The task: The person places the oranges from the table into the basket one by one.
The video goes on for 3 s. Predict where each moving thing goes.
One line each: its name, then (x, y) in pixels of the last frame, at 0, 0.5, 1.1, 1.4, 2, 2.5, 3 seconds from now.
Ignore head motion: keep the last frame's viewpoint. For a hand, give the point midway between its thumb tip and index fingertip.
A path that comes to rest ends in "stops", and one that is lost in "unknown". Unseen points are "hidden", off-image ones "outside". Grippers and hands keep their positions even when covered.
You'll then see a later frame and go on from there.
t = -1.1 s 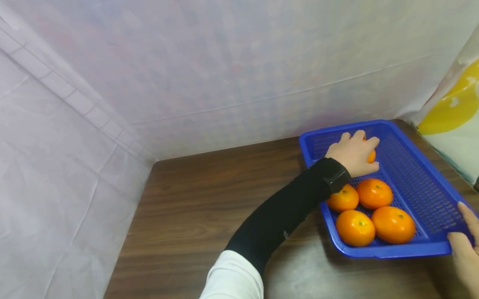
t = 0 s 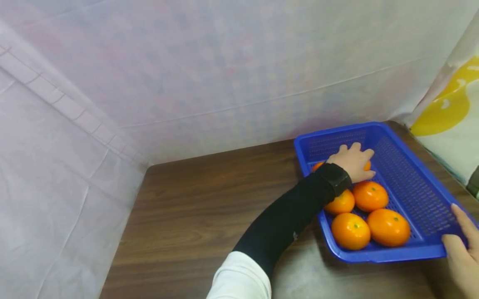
orange: (358, 165) (361, 169) (361, 173) (360, 174) stops

